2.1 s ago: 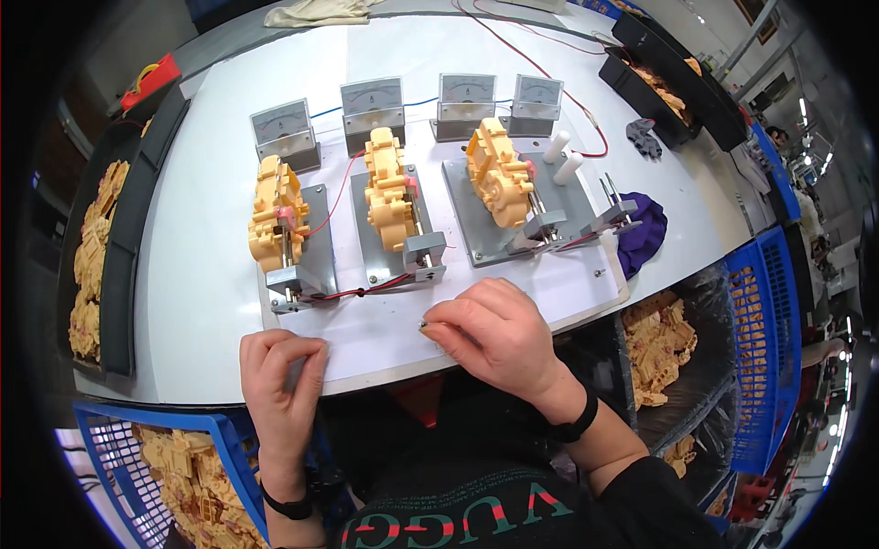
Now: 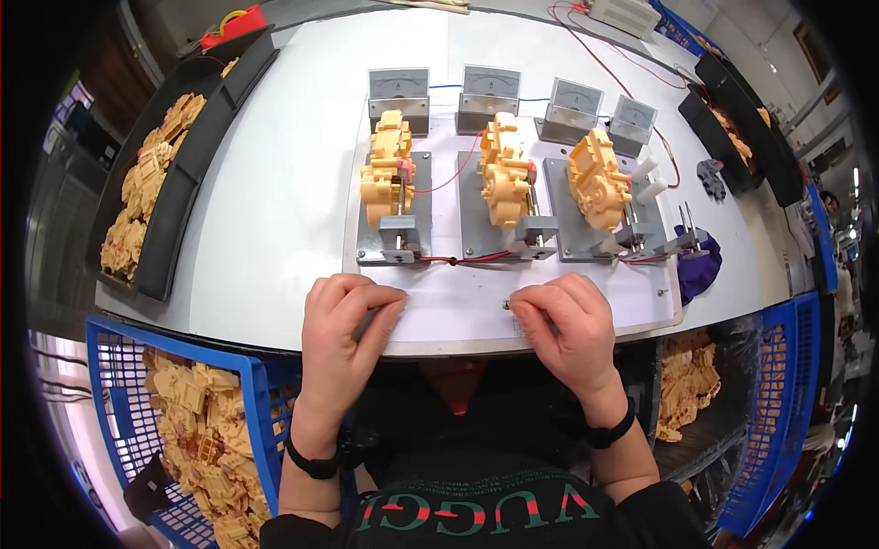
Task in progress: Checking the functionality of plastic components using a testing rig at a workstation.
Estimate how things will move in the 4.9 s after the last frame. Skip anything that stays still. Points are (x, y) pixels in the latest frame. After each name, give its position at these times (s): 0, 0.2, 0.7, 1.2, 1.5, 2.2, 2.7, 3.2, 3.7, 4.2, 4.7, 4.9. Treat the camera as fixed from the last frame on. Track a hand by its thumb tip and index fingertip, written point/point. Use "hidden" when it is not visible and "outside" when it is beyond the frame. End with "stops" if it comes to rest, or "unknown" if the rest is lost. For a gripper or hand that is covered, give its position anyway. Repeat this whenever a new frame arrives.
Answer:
left hand: (395, 307)/(394, 299) (395, 308)/(395, 300) (369, 307)/(368, 301) (356, 318)/(354, 302) (366, 301)/(361, 286) (384, 295)/(381, 292) (393, 295)/(391, 285) (377, 318)/(373, 307) (372, 325)/(371, 313) (390, 298)/(398, 284) (402, 307)/(410, 288) (403, 301)/(411, 287)
right hand: (516, 307)/(528, 304) (517, 305)/(528, 302) (503, 308)/(524, 306) (492, 336)/(513, 327) (498, 325)/(515, 317) (516, 306)/(525, 299) (521, 307)/(526, 299) (521, 344)/(528, 335) (526, 348)/(537, 328) (570, 312)/(564, 304) (481, 479)/(462, 480) outside

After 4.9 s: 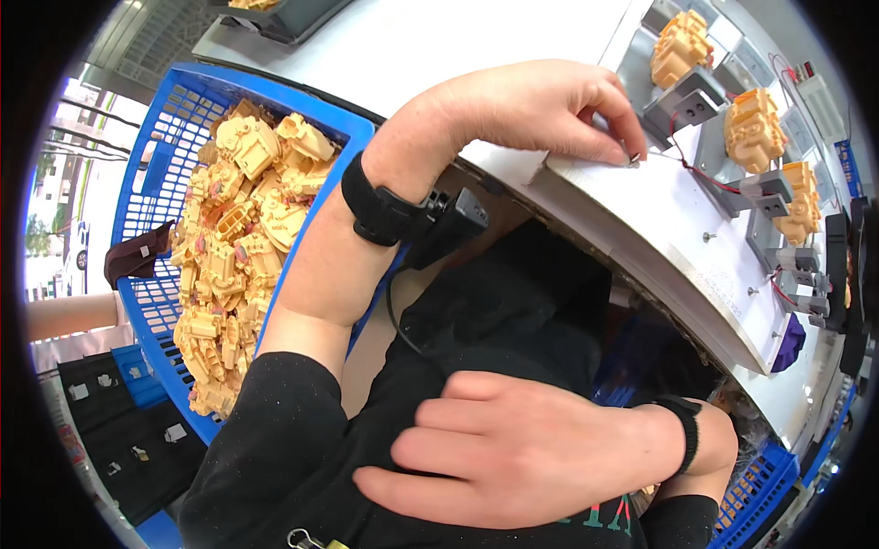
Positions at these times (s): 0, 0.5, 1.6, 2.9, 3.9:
left hand: (625, 162)/(632, 159) (608, 163)/(622, 158) outside outside (691, 424)/(716, 374)
right hand: (439, 491)/(390, 470) (420, 428)/(382, 399) (451, 335)/(486, 239) (445, 294)/(499, 226) unknown

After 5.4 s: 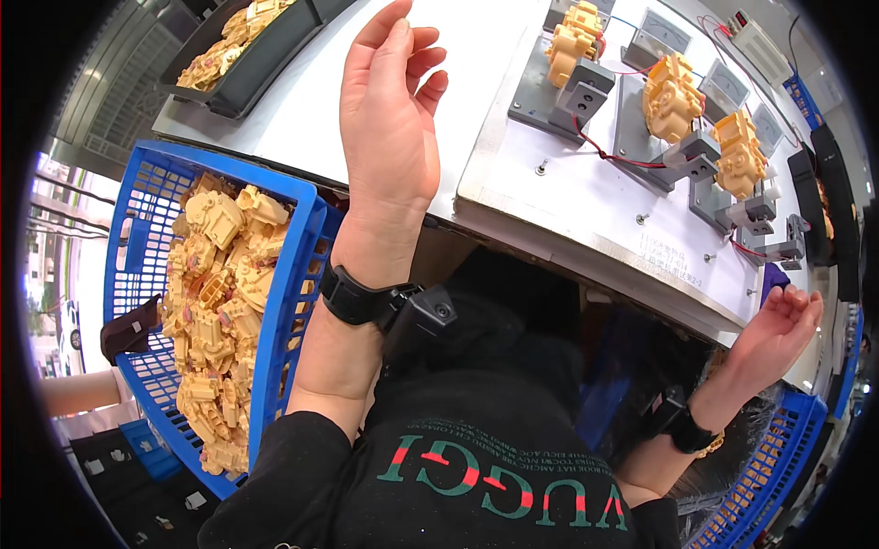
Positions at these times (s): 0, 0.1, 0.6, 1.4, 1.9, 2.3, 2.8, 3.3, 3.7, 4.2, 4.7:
left hand: (395, 32)/(398, 9) (402, 26)/(402, 6) outside outside outside (391, 2)/outside (389, 41)/(401, 19) (442, 71)/(460, 63) (535, 172)/(537, 152) (510, 205)/(519, 181) (513, 202)/(519, 186)
right hand: (817, 308)/(812, 291) (778, 287)/(773, 266) (424, 328)/(442, 253) (400, 324)/(425, 253) (556, 237)/(531, 177) unknown

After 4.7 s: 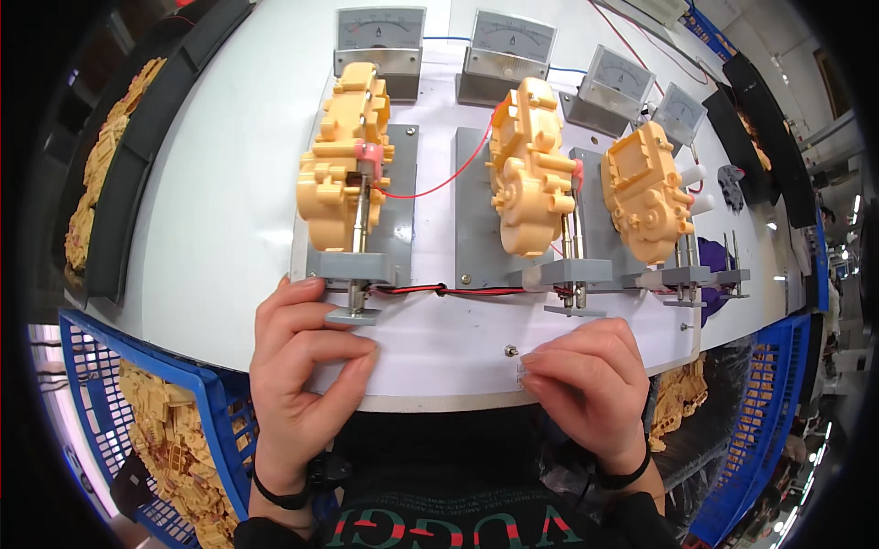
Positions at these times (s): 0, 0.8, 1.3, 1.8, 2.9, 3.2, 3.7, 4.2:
yellow plastic gearbox: (345, 158) (345, 158) (345, 158) (345, 158) (302, 95) (291, 77) (553, 428) hidden
left hand: (364, 362)/(360, 350) (368, 349)/(366, 343) (372, 342)/(362, 331) (338, 313)/(330, 274) (299, 85)/(304, 34) (285, 40)/(293, 6) (530, 489)/(568, 393) (313, 391)/(310, 343)
right hand: (525, 375)/(535, 357) (541, 373)/(551, 364) (376, 361)/(401, 267) (357, 365)/(361, 269) (303, 367)/(315, 277) (307, 370)/(310, 297) (598, 469)/(599, 382) (804, 405)/(802, 391)

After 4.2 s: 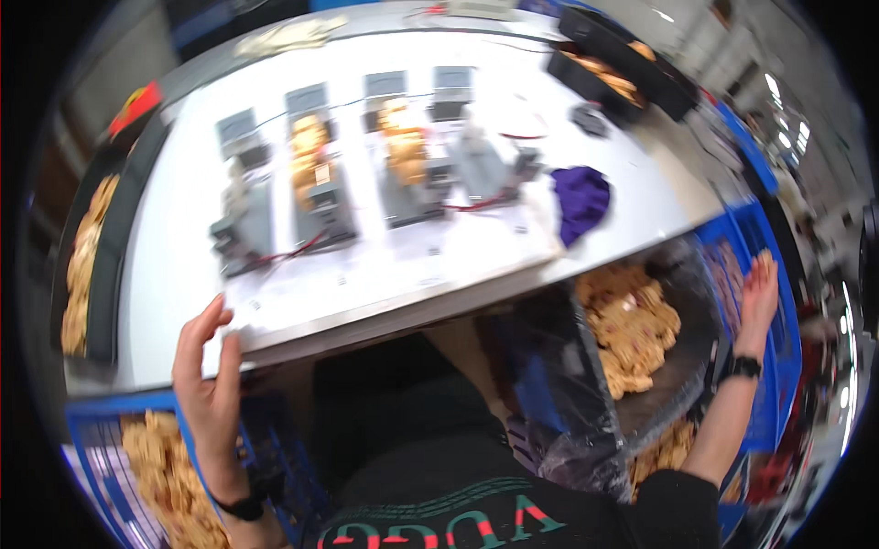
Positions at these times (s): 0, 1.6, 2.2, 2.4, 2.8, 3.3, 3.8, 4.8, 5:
left hand: (229, 341)/(220, 302) (231, 289)/(221, 260) (228, 286)/(222, 262) (228, 286)/(222, 263) (218, 288)/(213, 265) (215, 287)/(212, 266) (220, 285)/(217, 264) stops
right hand: (773, 262)/(764, 253) (351, 280)/(348, 264) (351, 285)/(347, 271) (349, 284)/(344, 270) (347, 283)/(345, 269) (341, 283)/(343, 268) (343, 284)/(345, 270) (343, 274)/(351, 264) (342, 275)/(350, 265)

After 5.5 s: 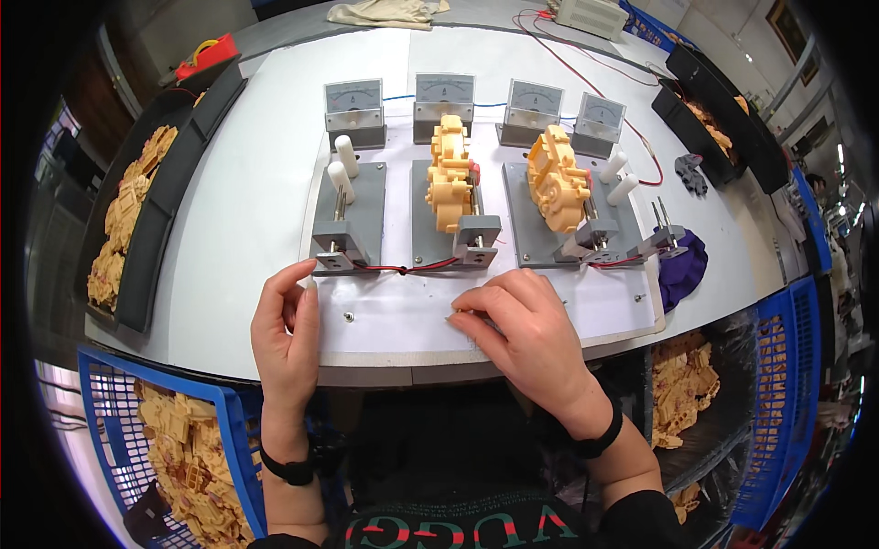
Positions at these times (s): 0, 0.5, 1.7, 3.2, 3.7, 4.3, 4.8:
yellow plastic gearbox: (450, 173) (450, 173) (450, 190) (687, 501) hidden hidden hidden
left hand: (311, 294)/(310, 265) (310, 292)/(310, 264) (428, 196)/(472, 169) (317, 362)/(313, 359) (335, 363)/(318, 360) (337, 374)/(315, 370) (338, 373)/(316, 369)
right hand: (463, 318)/(473, 311) (463, 318)/(472, 306) (446, 286)/(475, 238) (696, 495)/(697, 499) (567, 318)/(573, 298) stops

